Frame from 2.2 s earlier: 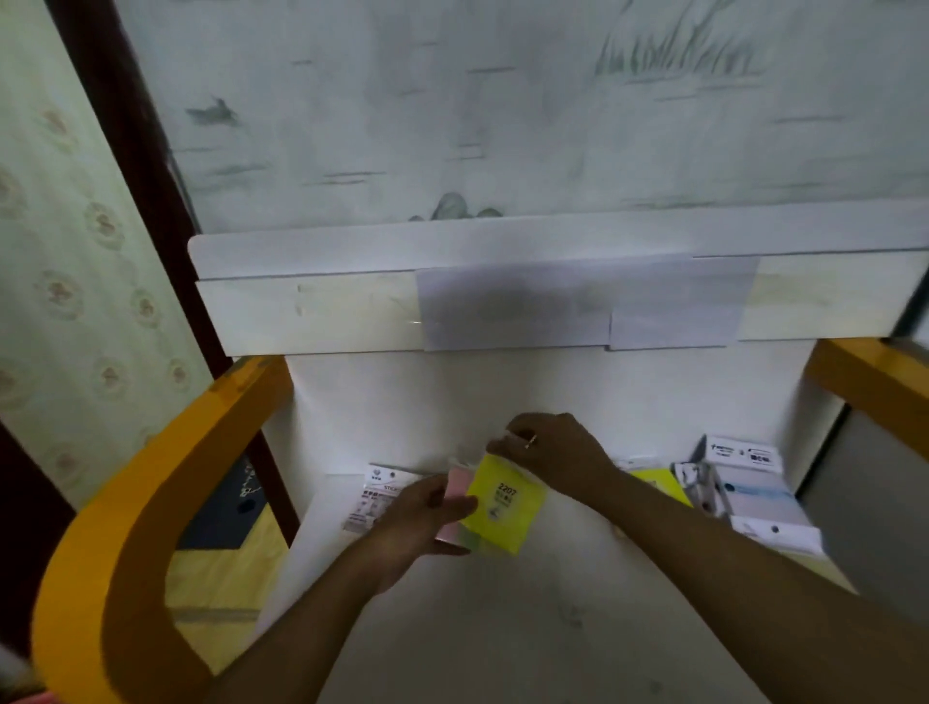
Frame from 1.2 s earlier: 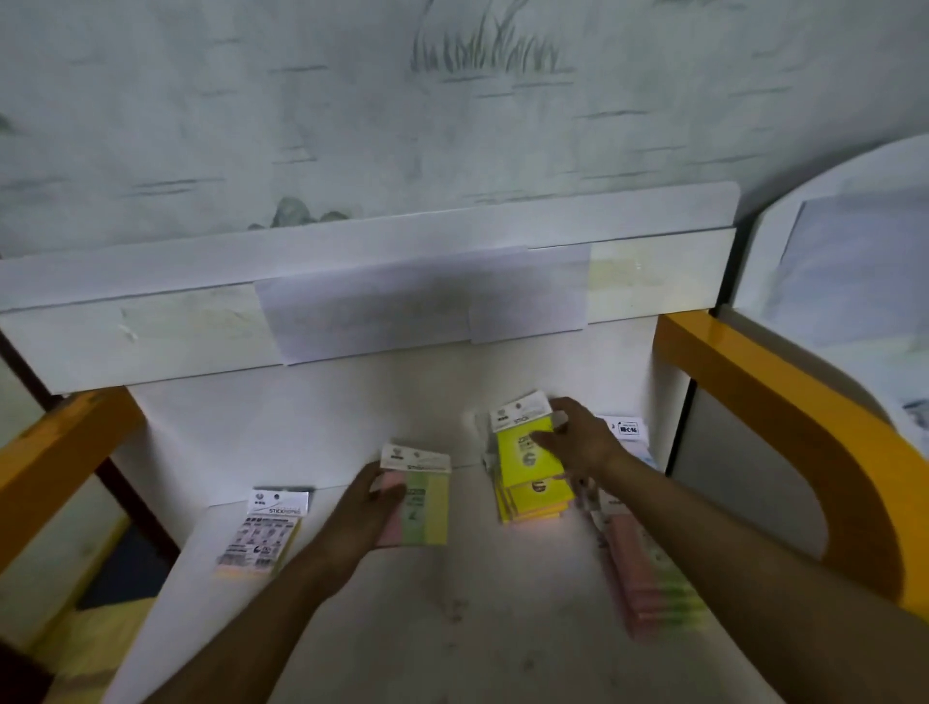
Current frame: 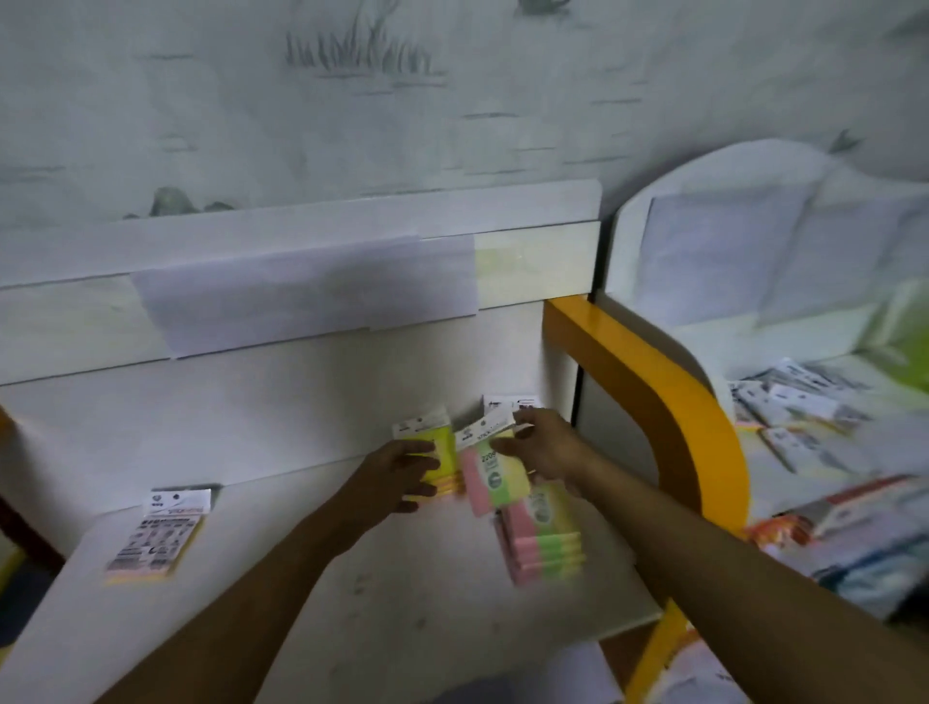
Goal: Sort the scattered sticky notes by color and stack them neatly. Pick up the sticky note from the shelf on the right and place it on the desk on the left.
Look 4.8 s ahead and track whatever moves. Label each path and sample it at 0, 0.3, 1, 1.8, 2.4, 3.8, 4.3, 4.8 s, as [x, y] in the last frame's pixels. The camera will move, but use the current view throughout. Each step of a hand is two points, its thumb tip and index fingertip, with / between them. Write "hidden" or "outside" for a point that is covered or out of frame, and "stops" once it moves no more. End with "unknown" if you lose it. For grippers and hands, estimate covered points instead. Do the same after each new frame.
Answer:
pink, green and yellow striped sticky note pack: [493, 466] [539, 495] [542, 502] stops
yellow sticky note pack: [158, 537] [158, 537] [177, 506] [291, 455] [408, 441] [441, 456] stops
left hand: [427, 462]/[435, 449] [446, 494]/[455, 483] [228, 529]/[219, 509] [261, 448]/[310, 448] [331, 492]/[342, 464] [621, 304]/[637, 297] [785, 321]/[798, 316] [788, 411]/[776, 408]
right hand: [489, 444]/[499, 439] [543, 471]/[548, 465] [445, 456]/[443, 438] [350, 453]/[355, 449] [425, 417]/[421, 414] [725, 327]/[722, 299] [851, 346]/[837, 320] [837, 416]/[816, 380]

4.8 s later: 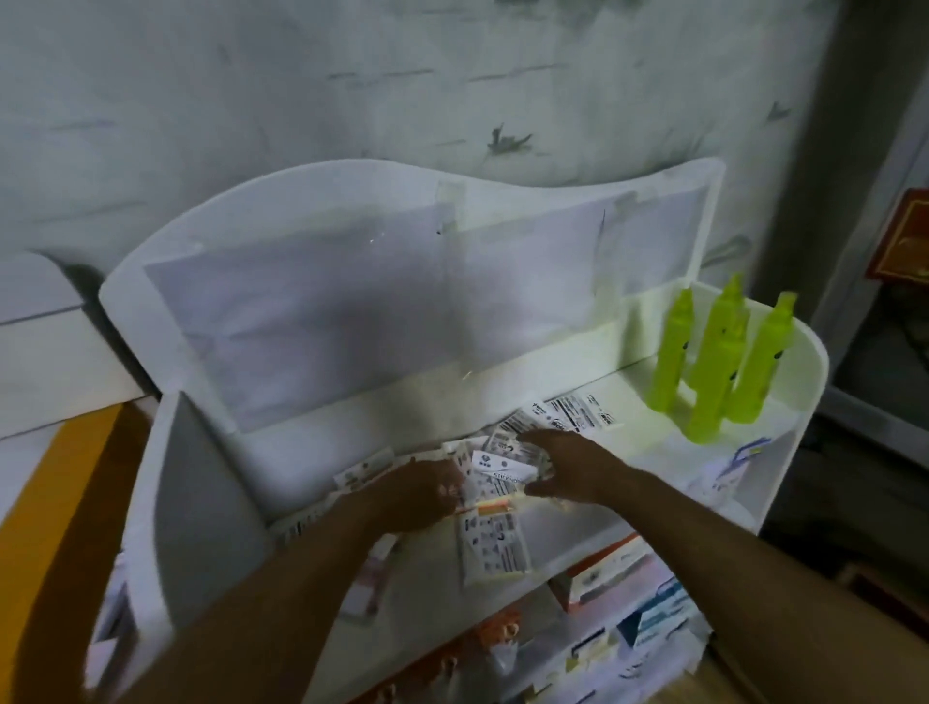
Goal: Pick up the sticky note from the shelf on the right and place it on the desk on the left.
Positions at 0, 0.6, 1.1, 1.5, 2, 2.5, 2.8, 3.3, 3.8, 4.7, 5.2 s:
pink, green and yellow striped sticky note pack: [491, 479] [494, 476] [473, 421] [490, 410] [448, 368] [184, 366] outside outside outside outside outside
pink, green and yellow striped sticky note pack: [515, 450] [503, 441] [525, 415] [533, 403] [524, 337] [334, 321] [81, 383] outside outside hidden hidden
left hand: [459, 498]/[463, 487] [477, 487]/[485, 473] [460, 409]/[466, 399] [472, 390]/[468, 387] [436, 347]/[434, 329] [150, 362]/[164, 323] outside outside outside outside outside
right hand: [526, 489]/[521, 436] [523, 493]/[511, 454] [536, 403]/[539, 420] [544, 382]/[530, 380] [542, 315]/[528, 300] [358, 297]/[343, 284] [98, 352]/[84, 333] outside outside outside/[82, 690] outside/[35, 632]

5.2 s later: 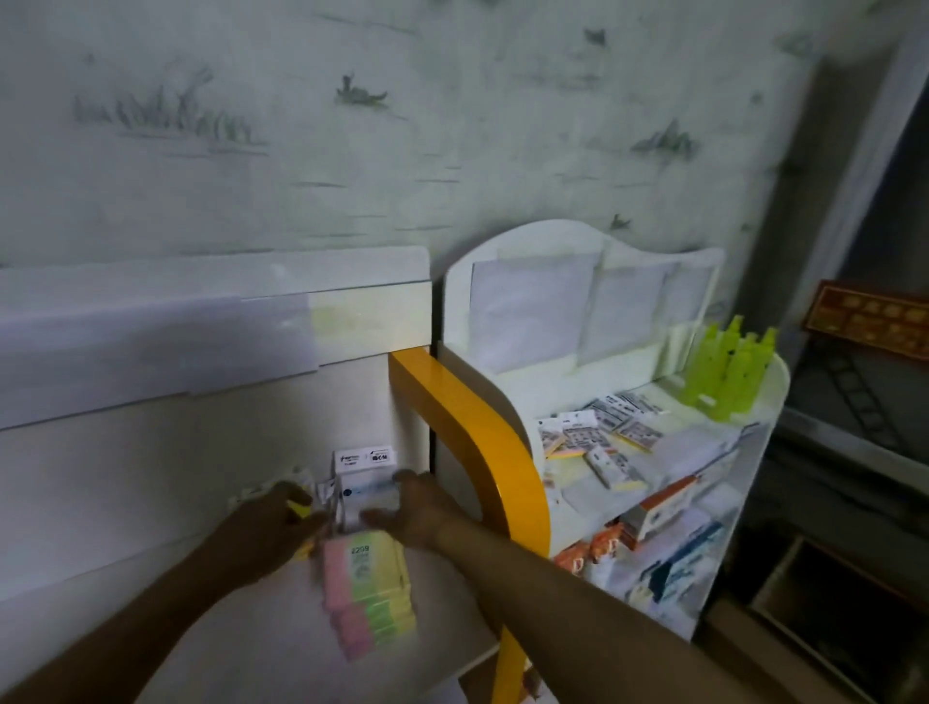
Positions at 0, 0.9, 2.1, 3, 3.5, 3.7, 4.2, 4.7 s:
yellow sticky note pack: [584, 433] [584, 433] [588, 418] [601, 398] [560, 317] [520, 313] [312, 411] [265, 500]
pink, green and yellow striped sticky note pack: [613, 469] [613, 469] [643, 435] [678, 393] [633, 326] [590, 309] [379, 375] [348, 476]
left hand: [322, 515]/[306, 509] [577, 346]/[579, 343] [604, 426]/[586, 437] [607, 385]/[599, 376] [554, 301]/[564, 293] [514, 296]/[518, 286] [289, 397]/[299, 382] [247, 496]/[241, 486]
right hand: [352, 519]/[387, 481] [618, 352]/[608, 340] [658, 442]/[647, 441] [684, 378]/[672, 381] [630, 315]/[625, 314] [586, 292]/[571, 294] [356, 344]/[362, 368] [351, 446]/[353, 462]

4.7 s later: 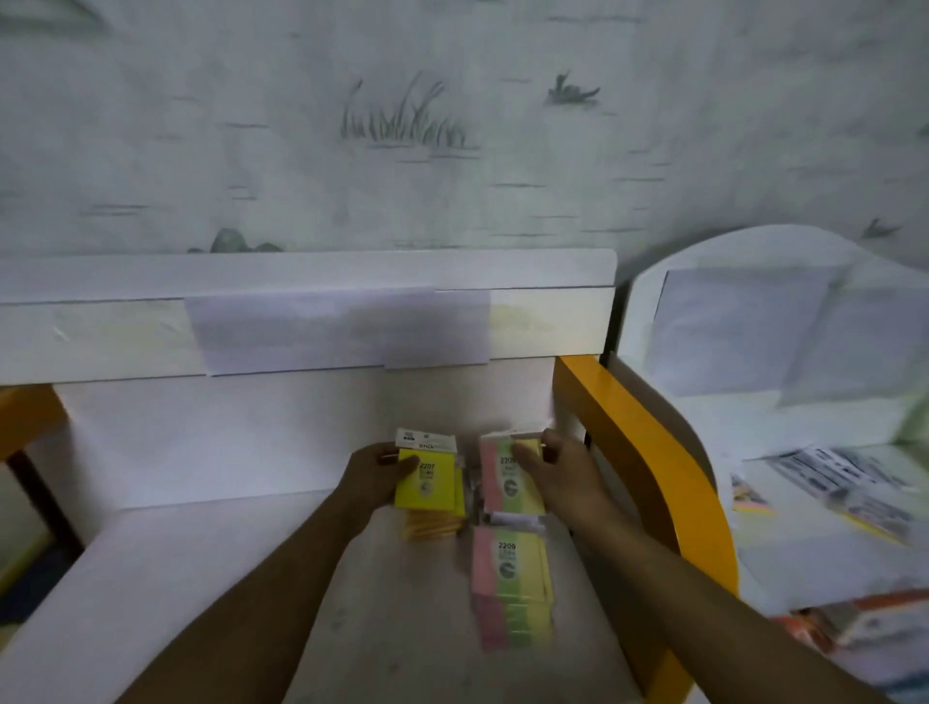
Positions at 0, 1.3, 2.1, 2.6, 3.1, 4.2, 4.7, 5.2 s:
pink, green and yellow striped sticky note pack: [511, 473] [515, 554] stops
yellow sticky note pack: [712, 475] [712, 475] [712, 475] [712, 475] [720, 469] [733, 434] [769, 352] [623, 330]
white sticky note pack: [807, 472] [807, 472] [807, 472] [807, 472] [805, 469] [840, 451] [808, 359] [719, 326]
left hand: [415, 466]/[410, 456] [395, 458]/[401, 449] [611, 344]/[618, 328] [773, 443]/[757, 431] [771, 489]/[723, 463] [753, 444]/[735, 426] [782, 331]/[765, 321] [615, 316]/[609, 296]
right hand: [515, 444]/[514, 460] [510, 523]/[530, 522] [661, 353]/[646, 329] [833, 426]/[815, 417] [812, 490]/[813, 459] [859, 458]/[855, 432] [822, 369]/[817, 349] [723, 340]/[726, 307]

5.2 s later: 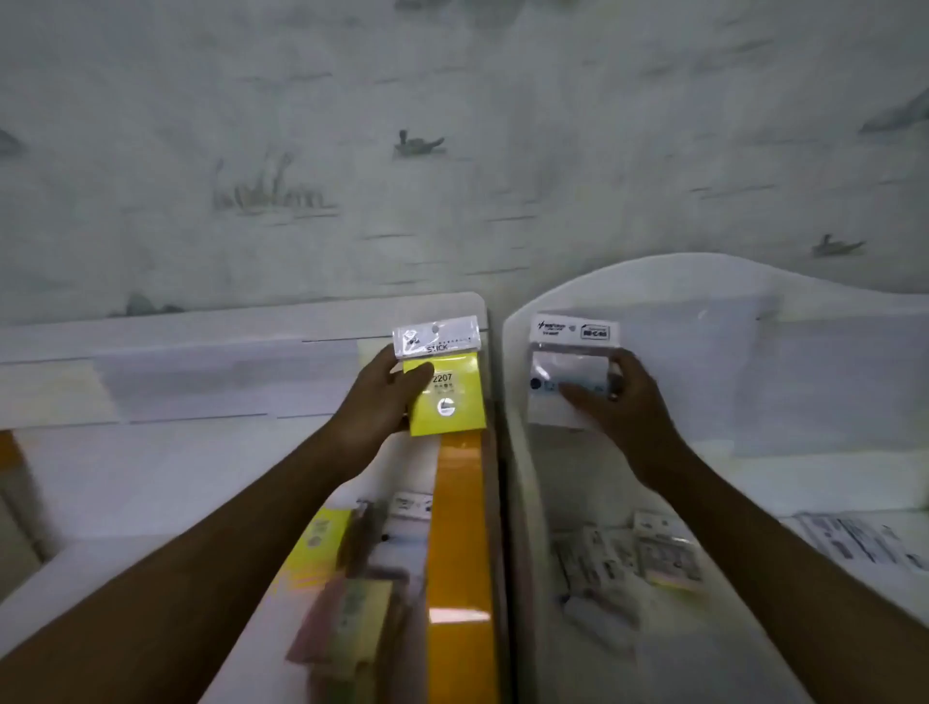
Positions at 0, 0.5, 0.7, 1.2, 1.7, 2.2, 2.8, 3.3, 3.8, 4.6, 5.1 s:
yellow sticky note pack: [443, 382] [291, 491] [287, 516] [306, 524] [315, 529] stops
white sticky note pack: [569, 373] [319, 451] [312, 490] [346, 530] [349, 531] [383, 513] [395, 532] stops
yellow sticky note pack: [666, 554] [666, 554] [666, 554] [666, 554] [666, 554] [666, 554] [666, 554] [666, 554] [666, 554] [686, 551] [692, 548]
left hand: [428, 367]/[433, 345] [277, 484]/[289, 462] [276, 508]/[284, 488] [305, 521]/[300, 501] [310, 516]/[297, 496] [226, 502]/[233, 495] [164, 532]/[173, 528] [200, 452]/[225, 424] [414, 378]/[431, 360] [712, 561]/[682, 542] [717, 578]/[674, 525]
right hand: [564, 390]/[580, 352] [326, 440]/[335, 420] [317, 480]/[325, 445] [354, 523]/[370, 495] [354, 524]/[378, 495] [388, 500]/[410, 487] [399, 528]/[438, 528] [322, 450]/[342, 411] [514, 394]/[518, 357] [826, 556]/[826, 540] [839, 635]/[837, 582]

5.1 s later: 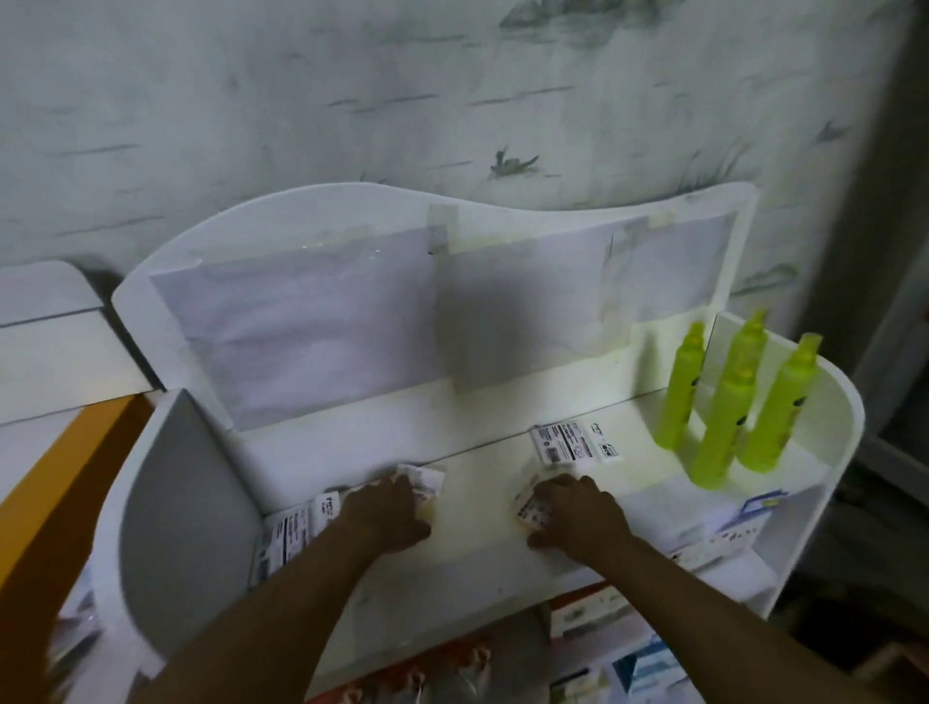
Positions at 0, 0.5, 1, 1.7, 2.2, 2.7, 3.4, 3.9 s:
yellow sticky note pack: [420, 491] [382, 431] [351, 425] outside outside outside outside outside
yellow sticky note pack: [539, 502] [544, 467] [469, 406] [192, 376] outside hidden hidden hidden
left hand: [428, 517]/[404, 472] [394, 443]/[379, 420] [337, 414]/[335, 388] outside/[12, 392] outside outside outside outside
right hand: [525, 539]/[537, 489] [539, 487]/[535, 453] [467, 415]/[470, 375] [173, 384]/[186, 331] outside outside outside outside/[6, 347]

